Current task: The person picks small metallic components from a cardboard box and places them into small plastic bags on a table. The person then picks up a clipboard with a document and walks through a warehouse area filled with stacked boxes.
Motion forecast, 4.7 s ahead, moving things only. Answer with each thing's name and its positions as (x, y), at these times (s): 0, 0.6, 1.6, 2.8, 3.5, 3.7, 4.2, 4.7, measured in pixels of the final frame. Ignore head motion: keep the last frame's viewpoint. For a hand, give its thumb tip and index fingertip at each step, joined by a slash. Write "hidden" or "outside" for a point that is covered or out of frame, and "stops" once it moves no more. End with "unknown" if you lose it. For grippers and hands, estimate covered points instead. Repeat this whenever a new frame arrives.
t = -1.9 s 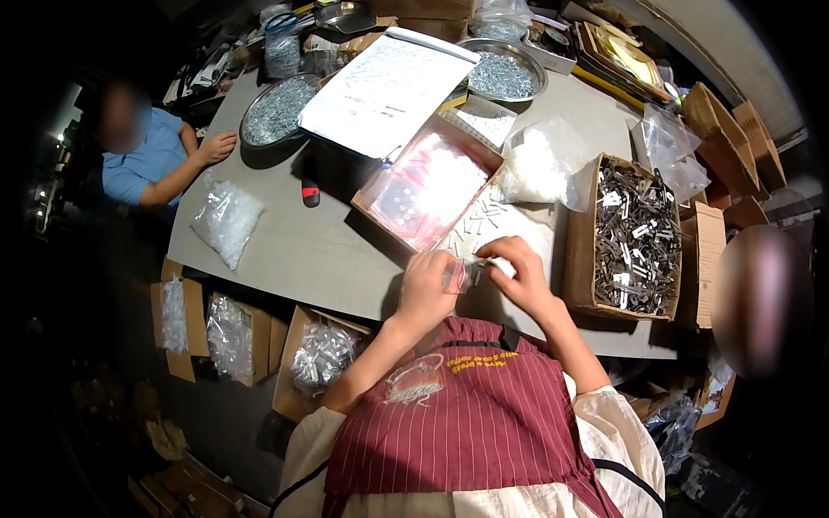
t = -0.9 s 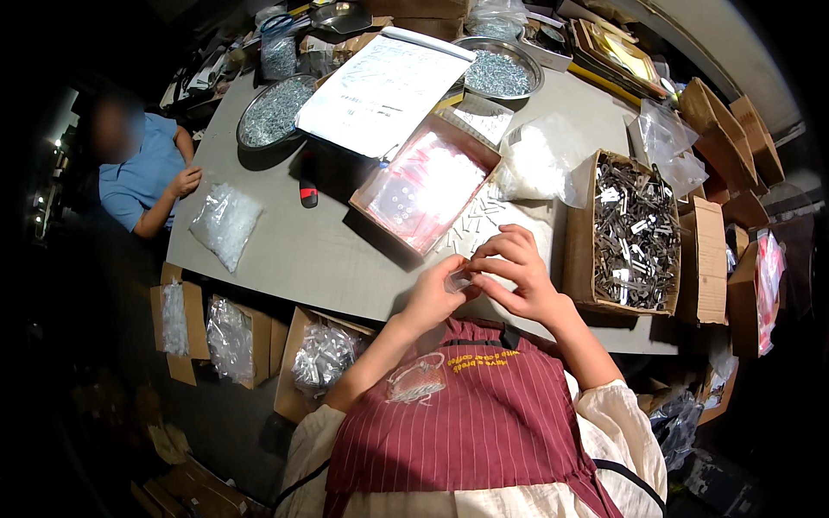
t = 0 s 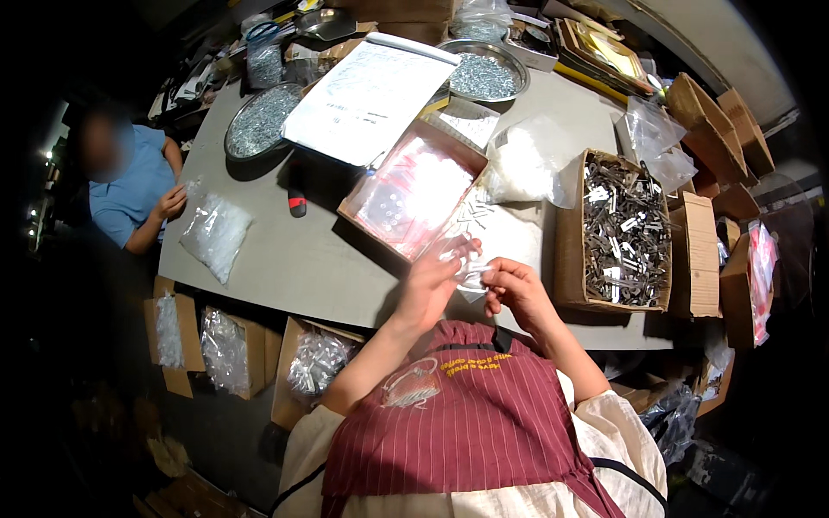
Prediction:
small clear zip bag: (464, 265) (470, 279) (466, 289) (459, 292) stops
left hand: (456, 257)/(467, 240) (472, 274)/(478, 266) (458, 257)/(476, 264) (477, 304)/(475, 290) (475, 301)/(471, 288) stops
right hand: (486, 274)/(485, 280) (489, 276)/(487, 281) (485, 295)/(484, 300) (623, 213)/(626, 214) (615, 227)/(615, 205) (614, 233)/(615, 208) (612, 220)/(613, 213) (604, 220)/(612, 221)

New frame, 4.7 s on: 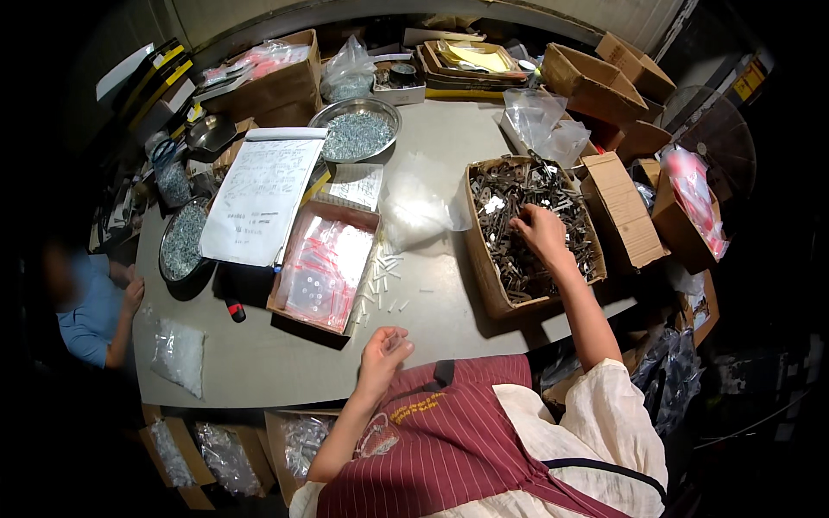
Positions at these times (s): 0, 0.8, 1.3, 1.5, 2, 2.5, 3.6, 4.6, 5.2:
small clear zip bag: (394, 343) (414, 328) (409, 330) (409, 328) (398, 319) (387, 313) (363, 324) hidden hidden
slotted metal brackets: (517, 224) (439, 281) (401, 305) (409, 311) (398, 318) (388, 314) (365, 337) hidden hidden
left hand: (412, 345)/(405, 334) (430, 329)/(418, 322) (427, 332)/(416, 316) (433, 326)/(417, 315) (422, 316)/(408, 307) (392, 314)/(389, 298) (339, 320)/(347, 317) (303, 380)/(298, 373) (330, 336)/(331, 320)
right hand: (515, 221)/(524, 219) (458, 296)/(456, 288) (442, 339)/(407, 327) (424, 301)/(413, 287) (402, 303)/(408, 299) (410, 313)/(400, 304) (386, 318)/(389, 312) (341, 269)/(335, 266) (436, 283)/(431, 266)

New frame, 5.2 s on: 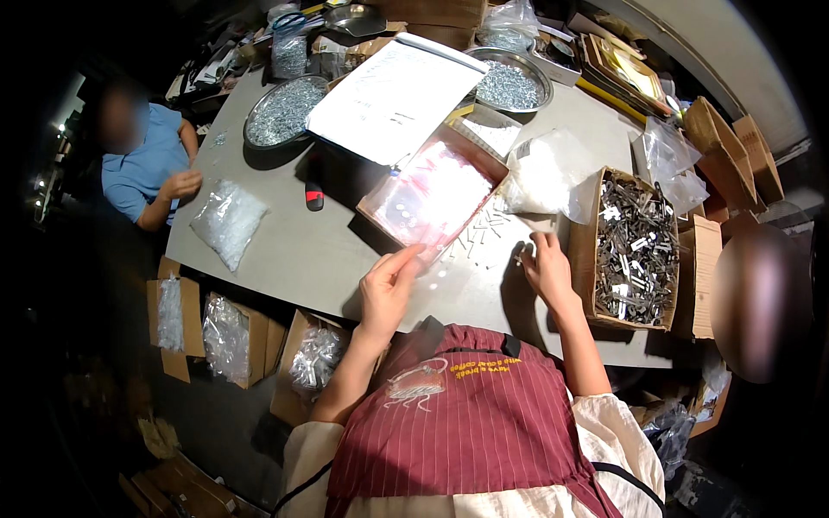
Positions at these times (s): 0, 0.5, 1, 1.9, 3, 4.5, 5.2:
small clear zip bag: (430, 263) (422, 281) (459, 296) (454, 285) (456, 296) (505, 276) (471, 291)
slotted metal brackets: hidden hidden hidden hidden (636, 247) (547, 276) (514, 281)
left hand: (412, 263)/(420, 247) (416, 284)/(413, 282) (466, 302)/(457, 285) (452, 296)/(450, 274) (470, 300)/(464, 292) (521, 279)/(522, 264) (488, 267)/(502, 267)
right hand: (527, 258)/(530, 240) (497, 274)/(496, 263) (484, 295)/(478, 279) (488, 284)/(467, 276) (631, 250)/(635, 252) (552, 287)/(548, 287) (527, 296)/(523, 277)

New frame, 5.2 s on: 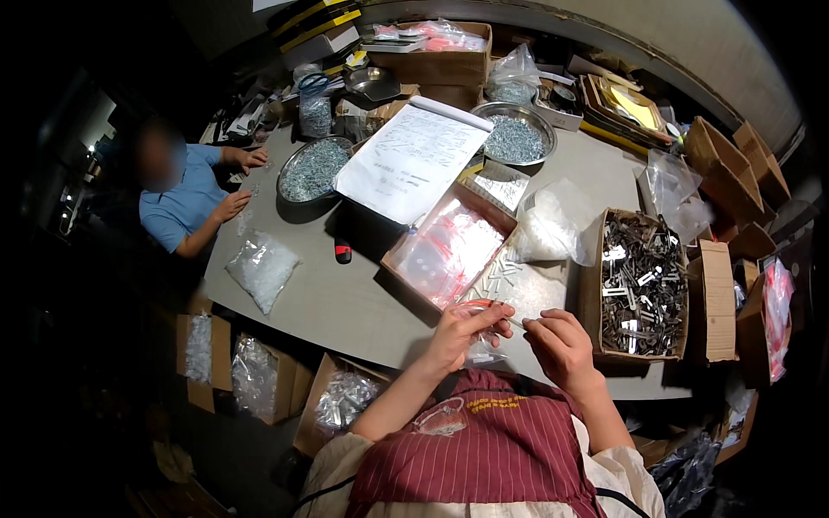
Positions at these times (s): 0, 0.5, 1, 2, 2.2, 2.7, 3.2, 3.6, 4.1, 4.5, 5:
small clear zip bag: (482, 334) (494, 328) (495, 332) (453, 322) (416, 316) (360, 395) hidden hidden hidden hidden hidden
small clear zip bag: hidden hidden hidden hidden hidden hidden (459, 278) (480, 327) (452, 333) (447, 333) (481, 328)
slotted metal brackets: (521, 324) (512, 330) (496, 330) (462, 334) (423, 319) hidden hidden hidden hidden hidden hidden
left hand: (496, 312)/(510, 311) (504, 328)/(500, 312) (508, 341)/(505, 315) (438, 308)/(439, 309) (394, 307)/(402, 307) (350, 369)/(355, 376) (428, 288)/(418, 264) (476, 330)/(472, 316) (443, 325)/(450, 320) (455, 326)/(448, 321) (485, 334)/(480, 317)
right hand: (533, 336)/(527, 319) (537, 335)/(527, 324) (515, 347)/(504, 331) (475, 319)/(477, 314) (451, 308)/(455, 306) (455, 260)/(455, 252) (494, 279)/(498, 272) (506, 323)/(497, 296) (504, 296)/(504, 289) (511, 308)/(515, 300) (501, 322)/(500, 309)

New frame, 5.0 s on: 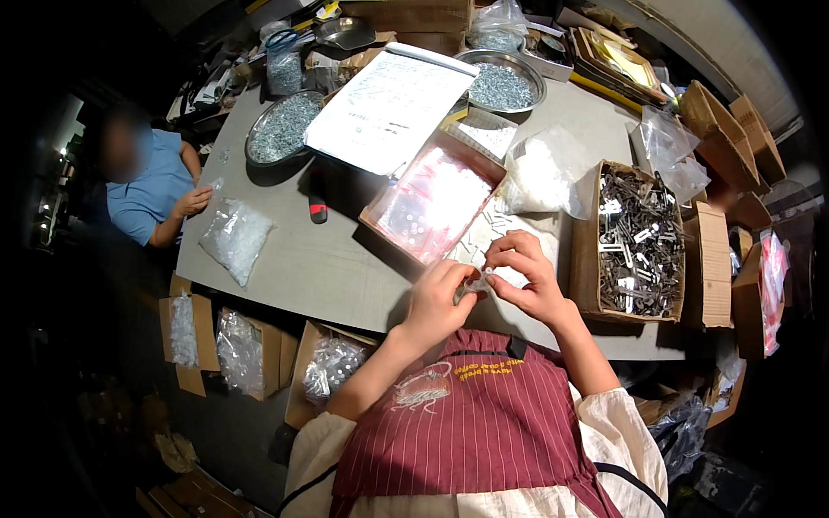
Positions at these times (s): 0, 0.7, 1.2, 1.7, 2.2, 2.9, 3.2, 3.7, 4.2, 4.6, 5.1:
small clear zip bag: (473, 286) (484, 297) (473, 294) (466, 298) (460, 298) (513, 284) (499, 298) (484, 312) (483, 283) stops
slotted metal brackets: hidden hidden hidden (623, 265) (606, 260) (578, 277) (530, 280) (516, 279) (531, 255) (500, 283) (503, 280)
left hand: (476, 293)/(471, 274) (487, 298)/(487, 282) (485, 294)/(480, 282) (477, 300)/(472, 289) (474, 299)/(467, 289) (534, 288)/(534, 267) (512, 294)/(513, 282) (496, 275)/(503, 279) (506, 290)/(504, 275) (488, 284)/(491, 264) (495, 287)/(492, 268)
right hand: (494, 280)/(493, 266) (540, 304)/(526, 284) (617, 234)/(624, 229) (632, 254)/(633, 250) (600, 265)/(610, 252) (589, 280)/(587, 276) (537, 280)/(530, 282) (519, 290)/(521, 269) (534, 264)/(530, 260) (513, 296)/(508, 282) (521, 283)/(511, 272)

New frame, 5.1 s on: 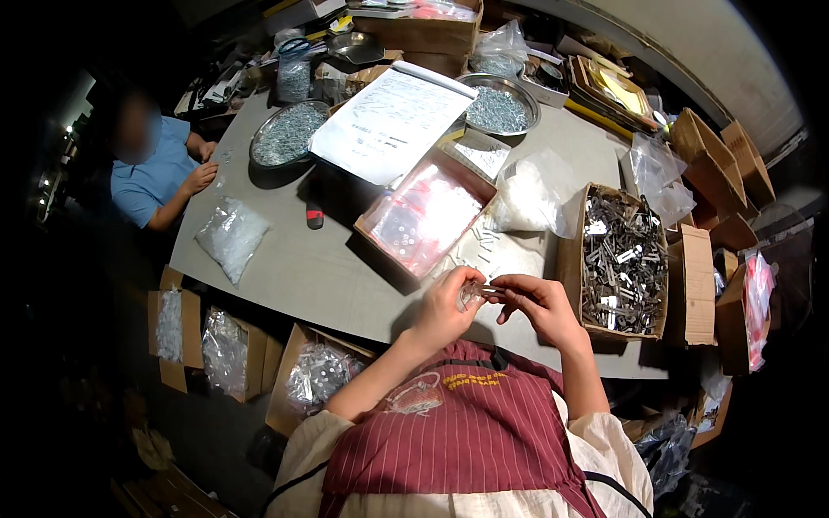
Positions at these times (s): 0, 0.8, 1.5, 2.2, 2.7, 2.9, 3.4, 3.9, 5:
small clear zip bag: (470, 295) (473, 297) (456, 292) (374, 321) hidden hidden hidden hidden hidden
cardboard box of zip bags: (425, 214) (425, 214) (425, 214) (425, 214) (425, 214) (425, 213) (446, 198) (451, 193) (460, 190)
clipboard with handwritten document: (391, 124) (391, 124) (391, 124) (391, 124) (391, 124) (391, 124) (391, 124) (391, 124) (384, 106)
left hand: (480, 299)/(478, 280) (476, 297)/(477, 278) (447, 284)/(446, 280) (346, 312)/(349, 311) (368, 304)/(364, 299) (405, 260)/(397, 270) (421, 241)/(410, 249) (425, 234)/(419, 249) (349, 135)/(367, 148)
right hand: (505, 295)/(495, 284) (492, 297)/(495, 286) (462, 291)/(466, 284) (417, 308)/(421, 299) (452, 235)/(454, 231) (459, 241)/(456, 234) (426, 317)/(415, 282) (448, 297)/(434, 274) (501, 259)/(499, 245)

